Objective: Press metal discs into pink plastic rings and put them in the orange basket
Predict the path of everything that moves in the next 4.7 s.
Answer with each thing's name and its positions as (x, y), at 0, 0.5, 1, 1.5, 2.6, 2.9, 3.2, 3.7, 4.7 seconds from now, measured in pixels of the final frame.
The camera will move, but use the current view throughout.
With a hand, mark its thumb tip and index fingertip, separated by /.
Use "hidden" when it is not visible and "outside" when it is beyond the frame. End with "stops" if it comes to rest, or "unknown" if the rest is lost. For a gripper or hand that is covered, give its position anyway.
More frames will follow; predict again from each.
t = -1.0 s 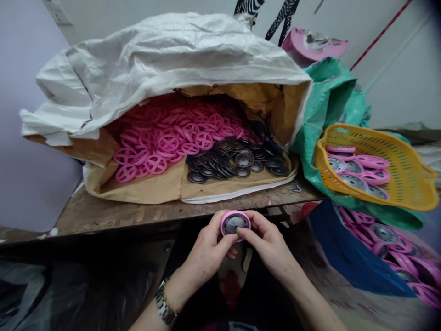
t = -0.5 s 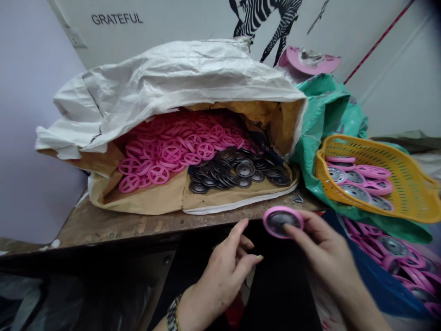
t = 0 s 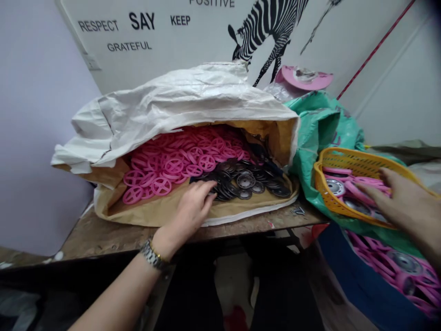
pink wheel with metal disc: (329, 221) (372, 209) stops
pink plastic ring: hidden hidden (223, 169) (244, 242) (221, 250) (224, 246) (229, 247) (235, 254) (244, 259)
metal disc: hidden hidden hidden (245, 179) (243, 182) (250, 218) (243, 243) (235, 258) (244, 262)
left hand: (213, 193)/(217, 184) (211, 165)/(211, 157) (225, 177)/(228, 157) (247, 259)/(242, 223) (224, 248)/(224, 247) (226, 246)/(227, 240) (233, 250)/(233, 238) (237, 257)/(239, 250) (246, 268)/(248, 254)

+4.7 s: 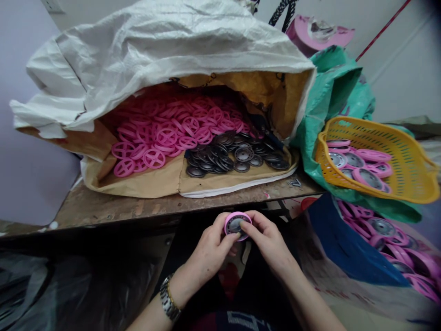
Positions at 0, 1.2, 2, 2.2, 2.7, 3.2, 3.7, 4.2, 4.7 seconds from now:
metal disc: hidden hidden (231, 153) (240, 180) (260, 206) (254, 226) (263, 199) (250, 198) (258, 213)
pink plastic ring: hidden hidden hidden hidden hidden (182, 140) (205, 163) (239, 200) (238, 216)
left hand: (239, 233)/(242, 221) (218, 147)/(226, 144) (225, 153)/(223, 159) (236, 178)/(233, 180) (208, 159)/(210, 157) (180, 147)/(187, 147) (193, 174)/(200, 175) (228, 212)/(232, 199) (231, 222)/(235, 225)
right hand: (240, 222)/(238, 224) (336, 168)/(338, 153) (276, 202)/(272, 188) (269, 198)/(266, 175) (263, 211)/(255, 206) (256, 226)/(249, 228) (268, 195)/(257, 188) (254, 193)/(248, 195) (263, 210)/(259, 207)

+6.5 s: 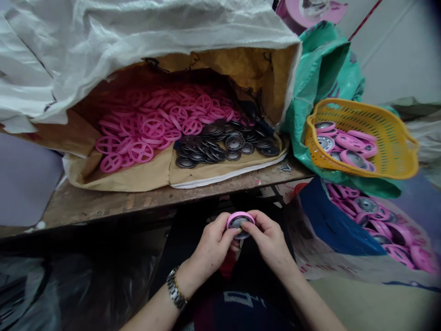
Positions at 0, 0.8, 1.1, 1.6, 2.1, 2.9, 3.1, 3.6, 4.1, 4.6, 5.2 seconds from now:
metal disc: (240, 226) (243, 231) (246, 226) (296, 200) hidden hidden hidden hidden hidden hidden hidden
pink plastic ring: (240, 222) (243, 229) (246, 225) (296, 199) hidden hidden hidden hidden hidden hidden hidden
pink plastic ring: hidden hidden hidden hidden hidden hidden hidden (194, 120) (232, 175) (215, 182) (208, 186)
metal disc: hidden hidden hidden hidden hidden hidden hidden hidden hidden (228, 126) (230, 138)
left hand: (239, 228)/(240, 227) (241, 229)/(243, 229) (247, 231)/(246, 217) (259, 223)/(259, 206) (252, 220)/(257, 217) (193, 127)/(195, 125) (188, 126)/(189, 129) (192, 129)/(192, 129) (224, 188)/(231, 182) (217, 179)/(220, 179) (210, 181)/(211, 184)
right hand: (242, 222)/(240, 222) (242, 225)/(244, 231) (248, 222)/(245, 224) (300, 198)/(293, 189) (350, 121)/(347, 118) (269, 193)/(259, 190) (262, 201)/(252, 199) (257, 193)/(247, 191) (238, 160)/(233, 163) (222, 173)/(215, 170) (231, 140)/(235, 134)

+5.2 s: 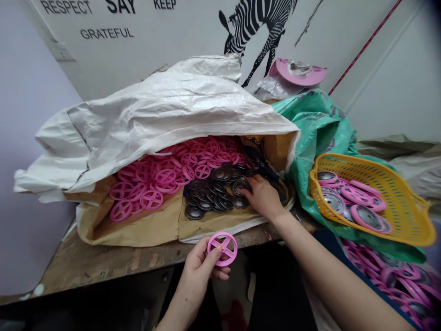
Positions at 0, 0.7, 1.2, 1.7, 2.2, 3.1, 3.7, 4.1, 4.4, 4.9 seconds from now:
pink plastic ring: (222, 248) (221, 236) (229, 237) (243, 254) (249, 254) (251, 263) (255, 268) (263, 269) (355, 199) hidden
metal disc: (240, 188) (251, 191) (262, 231) (256, 252) (253, 260) (255, 271) (258, 272) (268, 271) (358, 199) hidden
left hand: (225, 247)/(224, 242) (224, 236)/(223, 231) (229, 242)/(232, 238) (233, 259)/(242, 243) (251, 260)/(250, 253) (252, 262)/(254, 269) (257, 272)/(259, 272) (264, 276)/(260, 256) (266, 285)/(267, 266) (267, 291)/(271, 282)
right hand: (241, 188)/(244, 180) (251, 188)/(255, 190) (266, 225)/(263, 228) (259, 244)/(258, 246) (257, 252)/(258, 243) (254, 261)/(255, 265) (259, 261)/(257, 268) (268, 267)/(266, 268) (358, 195)/(357, 189) (354, 185)/(350, 176)

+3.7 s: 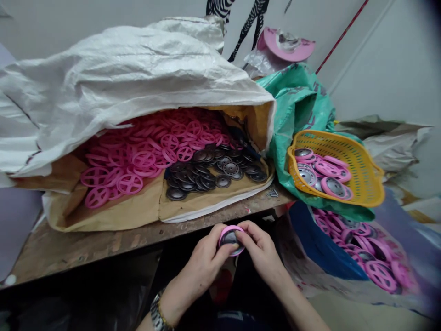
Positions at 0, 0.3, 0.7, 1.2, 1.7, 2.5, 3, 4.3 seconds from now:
pink plastic ring: (232, 239) (239, 239) (323, 171) hidden hidden hidden hidden hidden
metal disc: (232, 241) (239, 240) (323, 171) hidden hidden hidden hidden hidden
metal disc: hidden hidden hidden hidden hidden (227, 196) (242, 201) (241, 199)
left hand: (233, 241)/(236, 242) (240, 244)/(238, 228) (242, 252)/(244, 236) (242, 256)/(247, 249) (237, 254)/(243, 246) (222, 202)/(220, 203) (203, 170)/(206, 166) (216, 212)/(228, 205)
right hand: (235, 232)/(234, 238) (243, 236)/(242, 237) (325, 167)/(325, 162) (323, 158)/(321, 150) (251, 163)/(247, 158) (235, 190)/(234, 193) (242, 199)/(239, 199) (244, 194)/(238, 196)

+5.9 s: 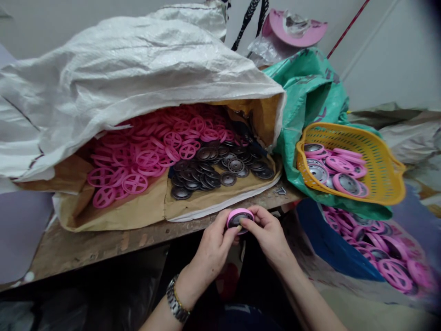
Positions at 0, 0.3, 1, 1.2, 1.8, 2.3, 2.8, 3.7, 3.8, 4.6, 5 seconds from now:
metal disc: (240, 222) (237, 226) (262, 224) (317, 183) hidden hidden hidden hidden hidden hidden hidden
pink plastic ring: (240, 219) (237, 223) (261, 223) (317, 182) hidden hidden hidden hidden hidden hidden hidden
pink plastic ring: hidden hidden hidden hidden hidden hidden hidden hidden hidden (207, 190) (226, 216)
left hand: (239, 227)/(242, 217) (234, 231)/(237, 218) (251, 236)/(244, 208) (245, 233)/(245, 213) (242, 235)/(248, 228) (206, 167)/(209, 159) (206, 161)/(208, 145) (170, 160)/(179, 152) (165, 159)/(174, 154) (204, 191)/(204, 197) (224, 212)/(225, 216)
right hand: (239, 219)/(241, 219) (235, 226)/(237, 223) (263, 221)/(262, 217) (313, 182)/(312, 176) (332, 153)/(331, 146) (290, 208)/(280, 201) (262, 234)/(252, 231) (251, 210)/(249, 209) (249, 213)/(247, 210) (254, 213)/(250, 213) (251, 216)/(250, 217)

